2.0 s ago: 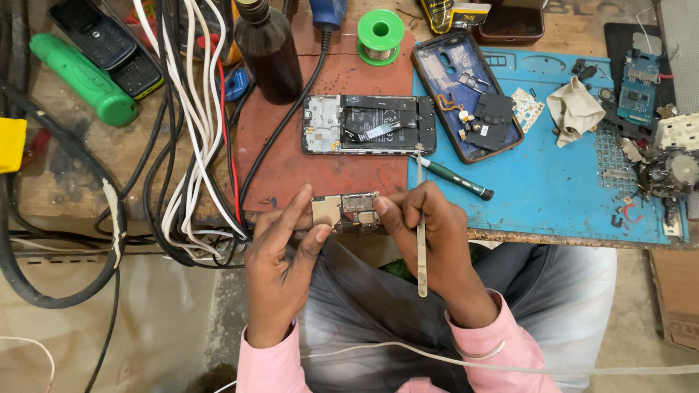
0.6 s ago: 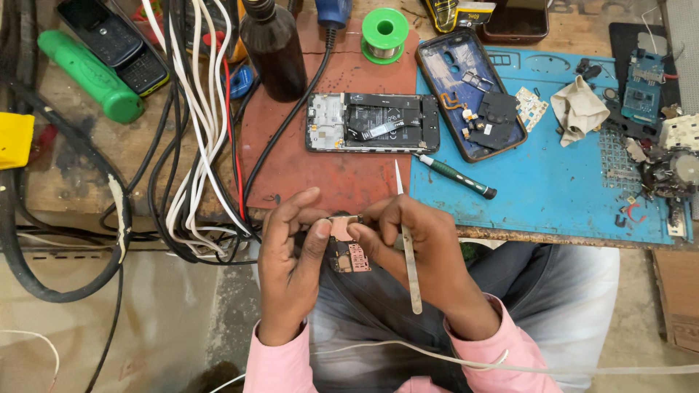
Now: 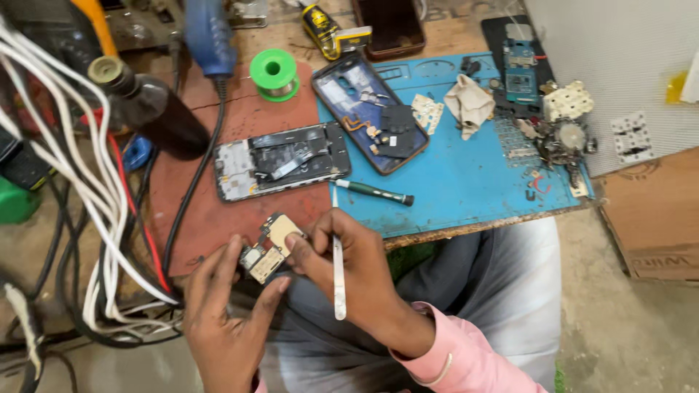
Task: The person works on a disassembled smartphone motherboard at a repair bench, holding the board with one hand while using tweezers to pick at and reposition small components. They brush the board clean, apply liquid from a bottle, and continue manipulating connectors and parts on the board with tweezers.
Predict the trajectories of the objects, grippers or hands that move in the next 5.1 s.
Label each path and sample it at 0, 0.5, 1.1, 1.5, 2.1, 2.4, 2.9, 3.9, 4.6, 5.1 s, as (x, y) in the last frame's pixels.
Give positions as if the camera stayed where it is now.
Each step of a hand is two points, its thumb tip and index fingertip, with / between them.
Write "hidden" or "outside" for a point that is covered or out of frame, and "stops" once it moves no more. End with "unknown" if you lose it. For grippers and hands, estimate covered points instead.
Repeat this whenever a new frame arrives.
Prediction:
small smartphone motherboard: (269, 249) (302, 232) (303, 212) (303, 199) (288, 196) stops
steel tweezers: (337, 253) (373, 245) (413, 216) (417, 208) (394, 194) (384, 206) (381, 191) (368, 203) (362, 192) (366, 219)
small metal shield cover with blue pad: (284, 233) (317, 222) (318, 203) (314, 191) (301, 186) (295, 188) stops
left hand: (281, 280)/(236, 240) (291, 260)/(263, 227) (291, 229)/(283, 210) (287, 220)/(281, 204) (271, 218)/(266, 203) (267, 222)/(261, 204) (272, 222)/(257, 203) (274, 223)/(265, 203) (275, 224)/(267, 203) (275, 216)/(269, 198)
right hand: (293, 242)/(320, 254) (327, 238)/(359, 241) (372, 194)/(362, 155) (358, 204)/(346, 181) (338, 198)/(342, 187) (333, 211)/(327, 203) (334, 199)/(330, 189) (319, 215)/(324, 203) (320, 210)/(324, 200) (315, 214)/(321, 205)

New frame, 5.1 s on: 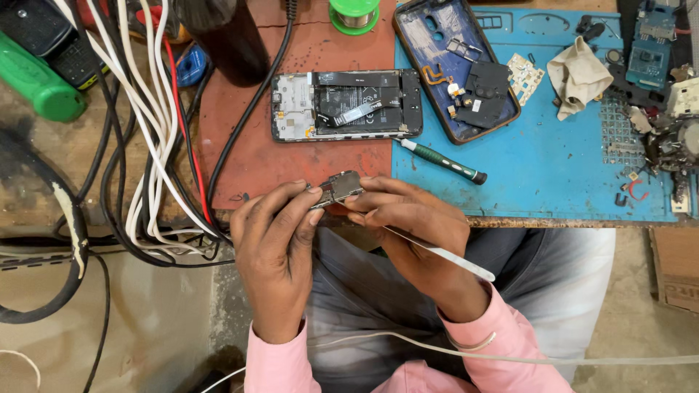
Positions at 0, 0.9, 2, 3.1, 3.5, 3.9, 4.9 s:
steel tweezers: (421, 242) (420, 250) (437, 240) (433, 244) (407, 276) (425, 252) (407, 268)
left hand: (318, 212)/(315, 190) (322, 209)/(318, 188) (320, 221)/(310, 197) (315, 221)/(310, 196) (320, 225)/(314, 201) stops
right hand: (363, 220)/(374, 217) (366, 220)/(379, 219) (373, 225)/(386, 218) (375, 225)/(377, 222) (363, 230)/(374, 230) (370, 232)/(374, 225) (355, 238)/(363, 239)

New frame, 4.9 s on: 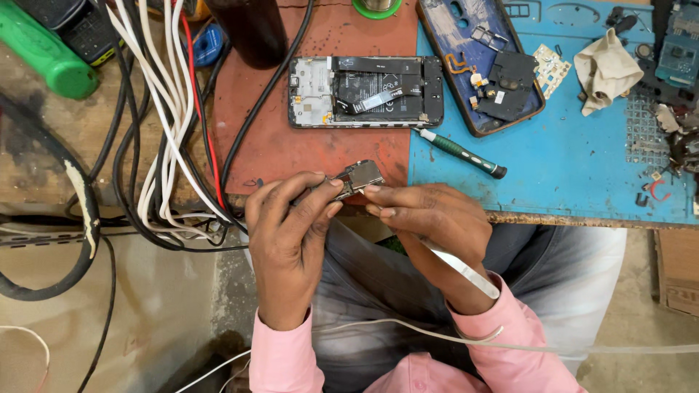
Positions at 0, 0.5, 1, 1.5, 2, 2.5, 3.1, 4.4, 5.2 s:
small smartphone motherboard: (352, 181) (350, 182) (348, 187) (342, 187) (344, 185) (344, 188) (344, 188) (338, 196) (353, 220)
steel tweezers: (431, 247) (423, 251) (407, 265) (406, 257) (410, 253) (424, 256) (406, 266) (427, 232) (467, 226)
small metal shield cover with blue pad: (365, 174) (364, 176) (363, 178) (358, 179) (358, 177) (359, 180) (358, 180) (306, 81) (306, 81)
left hand: (340, 207)/(336, 182) (341, 209)/(335, 185) (339, 214)/(333, 189) (333, 215)/(327, 189) (336, 211)/(328, 187) (337, 214)/(329, 189) (338, 217)/(330, 191) (335, 223)/(329, 199) (339, 247)/(354, 247)
right hand: (379, 217)/(388, 217) (372, 216)/(384, 213) (372, 227)/(372, 217) (363, 220)/(369, 215) (364, 216)/(372, 214) (378, 219)/(383, 212) (378, 216)/(376, 216) (390, 197)/(407, 194) (431, 189)/(448, 183)

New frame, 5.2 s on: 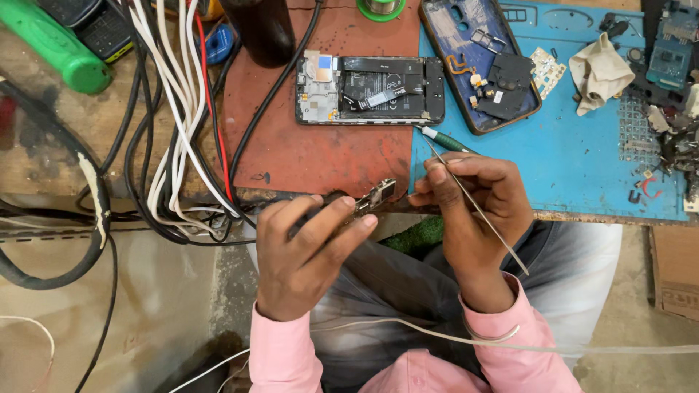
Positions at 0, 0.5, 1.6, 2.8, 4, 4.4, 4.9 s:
small smartphone motherboard: (366, 201) (353, 189) (342, 205) (344, 206) (346, 189) (336, 192) (341, 183)
steel tweezers: (476, 207) (479, 206) (326, 27) (617, 46) (458, 223) (453, 226) (458, 219)
small metal shield cover with blue pad: (322, 68) (322, 68) (315, 80) (483, 39) (494, 79) stops
left hand: (351, 229)/(368, 225) (345, 215)/(328, 182) (337, 232)/(322, 203) (341, 233)/(331, 212) (350, 221)/(327, 194) (361, 225)/(327, 194) (374, 217)/(337, 179)
right hand: (441, 172)/(458, 166) (444, 170)/(450, 158) (293, 62)/(317, 33) (513, 35)/(553, 40) (428, 183)/(417, 180) (409, 181)/(410, 178) (416, 180)/(418, 173)

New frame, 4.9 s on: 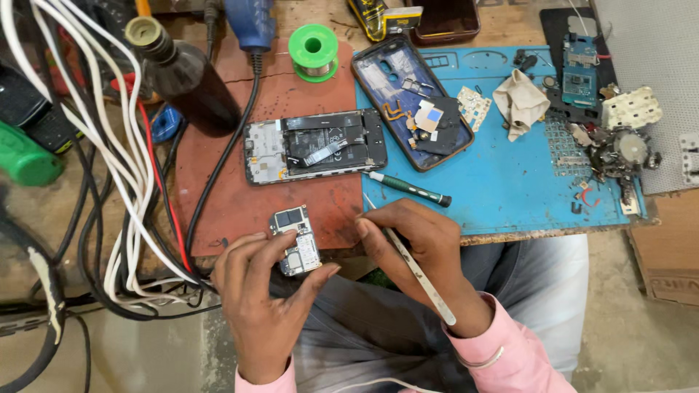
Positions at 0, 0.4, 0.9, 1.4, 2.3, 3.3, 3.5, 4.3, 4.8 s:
small smartphone motherboard: (295, 240) (299, 240) (321, 236) (329, 236) (330, 247) (307, 249) (322, 238) (327, 234) (327, 235)
steel tweezers: (408, 259) (416, 261) (414, 246) (399, 242) (402, 258) (420, 259) (435, 249) (417, 255) (415, 259)
left hand: (334, 267)/(290, 238) (318, 268)/(287, 242) (314, 269)/(287, 250) (315, 268)/(285, 238) (327, 277)/(285, 233) (318, 270)/(273, 234) (327, 261)/(283, 230) (336, 258)/(295, 226) (335, 258)/(294, 227)
right hand: (364, 227)/(365, 221) (369, 227)/(371, 221) (362, 235)/(365, 197) (352, 262)/(350, 193) (355, 273)/(356, 212) (374, 277)/(380, 208) (392, 249)/(383, 197) (373, 247)/(371, 231) (370, 253)/(367, 235)

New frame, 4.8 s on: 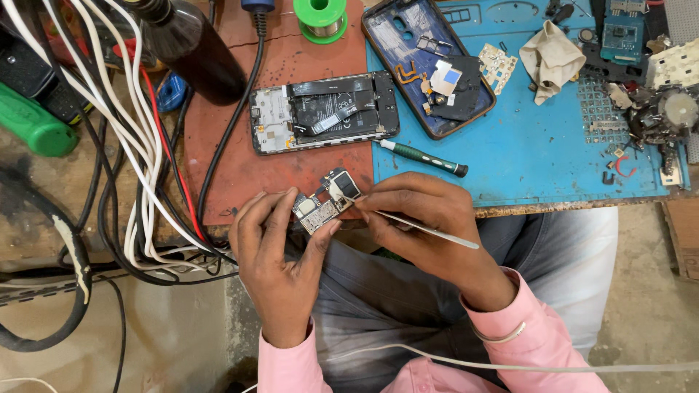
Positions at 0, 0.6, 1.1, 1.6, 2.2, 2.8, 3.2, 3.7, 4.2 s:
steel tweezers: (413, 224) (419, 221) (414, 209) (404, 191) (399, 181) (417, 167) (435, 219) (413, 199) (408, 196)
left hand: (335, 224)/(293, 192) (337, 226)/(293, 190) (298, 215)/(276, 184) (321, 223)/(307, 191) (311, 223)/(308, 205) (322, 221)/(310, 210) stops
right hand: (367, 218)/(363, 199) (373, 214)/(370, 198) (376, 204)/(375, 188) (390, 190)/(378, 174) (401, 191)/(393, 158) (431, 166)/(413, 138) (387, 202)/(386, 172) (371, 202)/(365, 187) (366, 197)/(365, 187)

